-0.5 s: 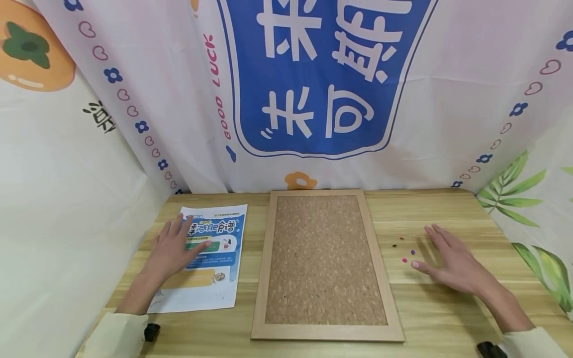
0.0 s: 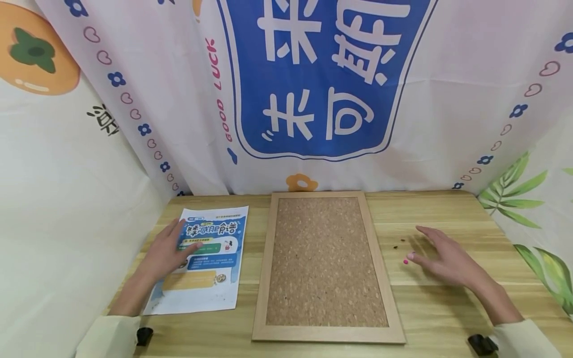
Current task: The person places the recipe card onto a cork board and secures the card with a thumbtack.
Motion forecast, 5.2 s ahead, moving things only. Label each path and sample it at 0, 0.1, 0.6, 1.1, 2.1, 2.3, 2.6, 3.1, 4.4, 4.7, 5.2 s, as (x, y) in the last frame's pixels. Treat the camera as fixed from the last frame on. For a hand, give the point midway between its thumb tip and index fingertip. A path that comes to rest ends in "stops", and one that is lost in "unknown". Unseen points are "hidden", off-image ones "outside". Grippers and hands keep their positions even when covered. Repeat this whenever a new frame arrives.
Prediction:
printed recipe card: (202, 259) (202, 259) (202, 259) (202, 259) (204, 259) (204, 260) (204, 255) (206, 241) (271, 240) (285, 243) (305, 249)
left hand: (186, 231) (185, 231) (173, 231) (163, 232) (164, 242) (164, 243) (164, 238) (164, 226) (223, 223) (239, 225) (260, 229)

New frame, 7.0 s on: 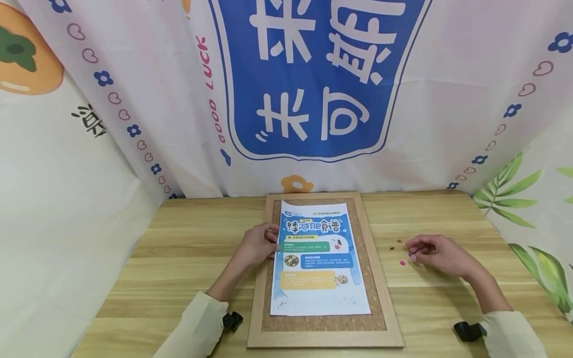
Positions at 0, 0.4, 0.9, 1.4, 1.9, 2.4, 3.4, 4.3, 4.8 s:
purple thumbtack: (411, 255) (411, 255) (410, 253) (410, 252) (406, 252) (407, 254) (386, 244) (350, 229) (335, 222)
right hand: (400, 253) (400, 253) (399, 254) (399, 254) (396, 253) (397, 257) (378, 245) (342, 231) (327, 223)

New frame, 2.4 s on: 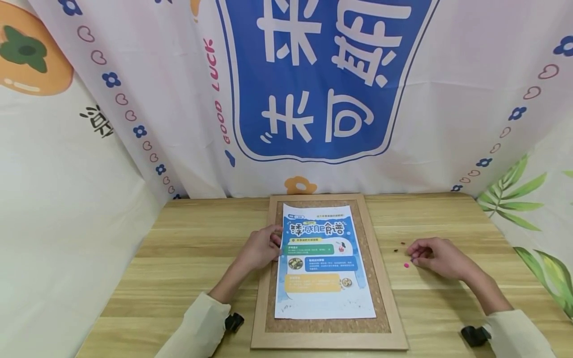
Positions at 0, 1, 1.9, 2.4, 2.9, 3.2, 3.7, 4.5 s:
purple thumbtack: (411, 257) (390, 246) (354, 231) (339, 224) (325, 222) (317, 219) (310, 218) (303, 216)
right hand: (401, 259) (382, 247) (346, 233) (331, 224) (317, 222) (310, 217) (301, 216) (295, 215)

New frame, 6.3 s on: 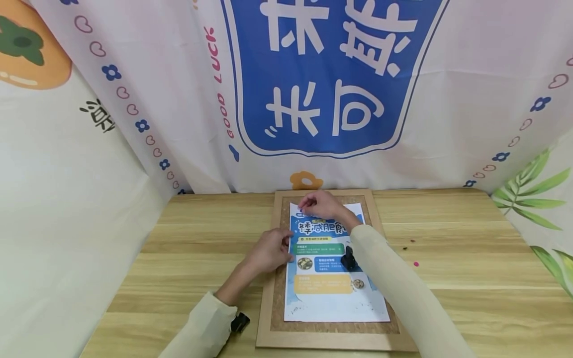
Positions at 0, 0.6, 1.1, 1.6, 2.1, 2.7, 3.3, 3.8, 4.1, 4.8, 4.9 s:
right hand: (293, 209) (292, 209) (291, 210) (290, 209) (291, 207) (293, 207) (319, 206) (336, 211) (347, 215) (372, 225) (375, 226)

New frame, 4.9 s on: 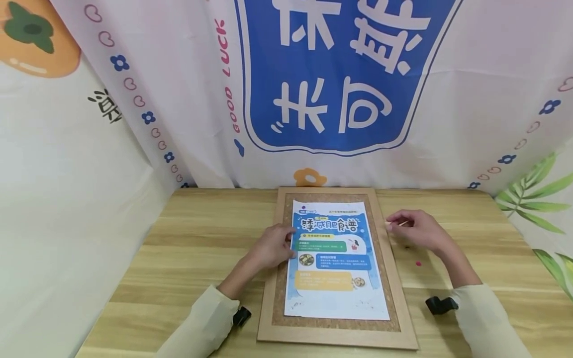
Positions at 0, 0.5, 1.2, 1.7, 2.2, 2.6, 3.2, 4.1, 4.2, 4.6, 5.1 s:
pink thumbtack: (418, 264) (418, 264) (418, 264) (418, 264) (418, 263) (417, 263) (416, 262) (401, 236) (398, 234) (385, 225) (376, 217)
right hand: (379, 224) (394, 231) (402, 241) (407, 253) (407, 264) (407, 264) (406, 263) (391, 236) (388, 234) (377, 225) (366, 218)

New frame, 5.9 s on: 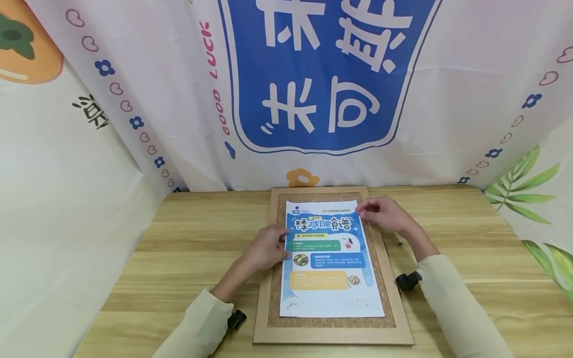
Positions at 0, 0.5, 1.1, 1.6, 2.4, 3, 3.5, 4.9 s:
pink thumbtack: (360, 212) (355, 210) (352, 207) stops
right hand: (350, 213) (346, 209) (344, 206) (341, 205) stops

